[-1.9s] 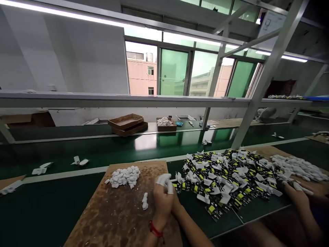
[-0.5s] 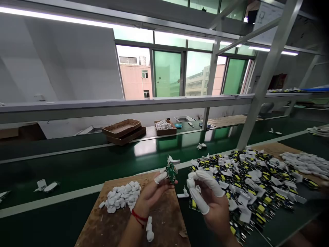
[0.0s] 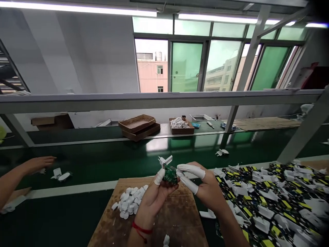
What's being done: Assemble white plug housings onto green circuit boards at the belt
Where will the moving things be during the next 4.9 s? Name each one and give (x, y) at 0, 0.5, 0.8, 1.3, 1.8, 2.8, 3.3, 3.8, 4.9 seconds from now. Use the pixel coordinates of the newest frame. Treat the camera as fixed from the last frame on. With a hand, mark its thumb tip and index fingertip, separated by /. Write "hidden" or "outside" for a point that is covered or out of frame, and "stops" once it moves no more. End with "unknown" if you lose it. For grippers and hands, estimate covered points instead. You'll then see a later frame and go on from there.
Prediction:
green circuit board with white plug: (170, 174) (166, 179) (167, 182) (171, 197) (167, 193) (166, 199) (171, 198) (172, 194) (169, 180)
white putty pad: (179, 172) (170, 175) (171, 178) (177, 197) (170, 195) (169, 200) (173, 193) (173, 190) (172, 176)
left hand: (166, 169)/(169, 164) (165, 182)/(168, 162) (169, 185)/(170, 160) (171, 220)/(182, 176) (167, 205)/(183, 180) unknown
right hand: (183, 177)/(177, 170) (175, 181)/(170, 171) (174, 182)/(170, 180) (179, 204)/(165, 169) (171, 199)/(167, 178) (168, 194)/(159, 183) (170, 183)/(161, 173) (177, 174)/(162, 172) (171, 178)/(168, 157)

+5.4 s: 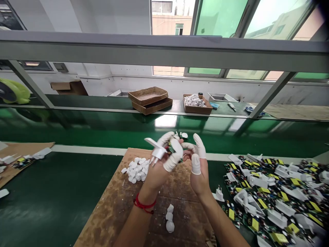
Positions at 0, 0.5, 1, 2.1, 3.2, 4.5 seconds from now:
green circuit board with white plug: (173, 149) (145, 143) (157, 145) (180, 182) (178, 195) (179, 200)
white putty pad: hidden hidden hidden (215, 181) (192, 194) hidden
left hand: (184, 152)/(175, 132) (157, 146)/(150, 136) (163, 153)/(160, 132) (183, 210)/(183, 144) (179, 239)/(191, 153) (178, 240)/(194, 157)
right hand: (191, 152)/(192, 135) (162, 185)/(158, 185) (159, 185)/(156, 185) (221, 192)/(212, 176) (197, 206)/(184, 184) (197, 225)/(186, 222)

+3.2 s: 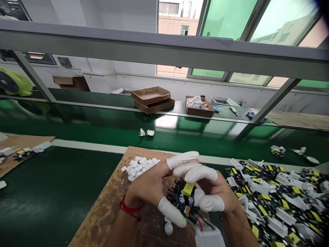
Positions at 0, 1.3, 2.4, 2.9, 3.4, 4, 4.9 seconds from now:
green circuit board with white plug: (184, 198) (186, 203) (198, 179) (198, 171) (143, 151) (129, 135) (129, 135)
white putty pad: (198, 197) hidden (197, 176) (192, 164) hidden hidden hidden
left hand: (184, 244)/(197, 156) (184, 245)/(200, 159) (190, 203)/(190, 146) (190, 188)/(184, 143) (139, 145)/(140, 141) (141, 139)/(145, 133) (152, 140)/(156, 133)
right hand: (203, 210)/(190, 186) (204, 230)/(191, 226) (217, 163)/(197, 156) (202, 157)/(187, 152) (252, 142)/(231, 139) (248, 148)/(237, 144) (229, 167)/(221, 158)

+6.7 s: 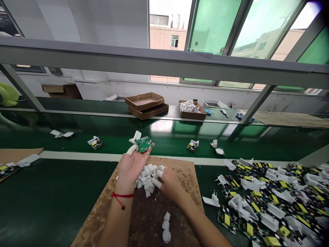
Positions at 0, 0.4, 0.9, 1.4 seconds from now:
green circuit board with white plug: (144, 144) (143, 143) (153, 151) (167, 165)
white putty pad: hidden hidden (182, 153) (172, 166)
left hand: (136, 144)/(140, 135) (134, 144)/(140, 135) (154, 150)/(147, 133) (170, 178)/(171, 146)
right hand: (152, 179)/(154, 181) (157, 180)/(156, 178) (182, 156)/(182, 150) (175, 169)/(171, 162)

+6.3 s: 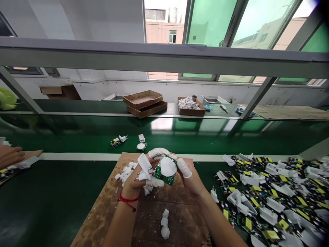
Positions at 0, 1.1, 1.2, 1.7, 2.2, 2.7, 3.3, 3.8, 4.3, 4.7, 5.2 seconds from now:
green circuit board with white plug: (166, 172) (169, 164) (169, 165) (170, 160) (145, 150) (148, 150) (154, 154) (155, 154) (156, 154) (159, 153) (167, 165)
white putty pad: (168, 167) (172, 159) (172, 159) (175, 156) (151, 146) (154, 149) (158, 156) (160, 153) (161, 154) hidden hidden
right hand: (177, 158)/(166, 173) (171, 161)/(167, 177) (171, 162)/(168, 178) (171, 162)/(167, 167) (159, 166)/(152, 168) (155, 176)/(147, 173) (158, 174)/(158, 173) (160, 176)/(160, 176) (163, 177)/(163, 179) (164, 169)/(163, 173) (183, 147)/(182, 144)

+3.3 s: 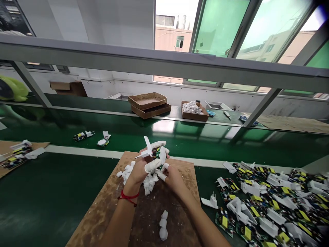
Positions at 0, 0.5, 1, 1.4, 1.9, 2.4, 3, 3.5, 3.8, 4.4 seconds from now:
green circuit board with white plug: (158, 154) (160, 154) (161, 153) (164, 153) (170, 165) (171, 179) (170, 181) (168, 180) (168, 183) (168, 188)
white putty pad: hidden hidden hidden hidden (186, 150) (186, 176) (179, 179) hidden hidden hidden
left hand: (162, 160)/(164, 143) (166, 161)/(167, 143) (170, 163)/(171, 143) (170, 165)/(170, 144) (173, 174)/(173, 147) (173, 200)/(178, 152) (170, 200)/(178, 154) (167, 203)/(175, 148) (165, 208)/(174, 149) (164, 213)/(179, 152)
right hand: (159, 174)/(159, 173) (161, 177)/(161, 176) (164, 177)/(164, 180) (166, 170)/(164, 174) (186, 149)/(185, 147) (187, 179)/(181, 172) (180, 182)/(173, 178) (178, 183)/(173, 178) (180, 185)/(172, 183) (183, 201)/(173, 187)

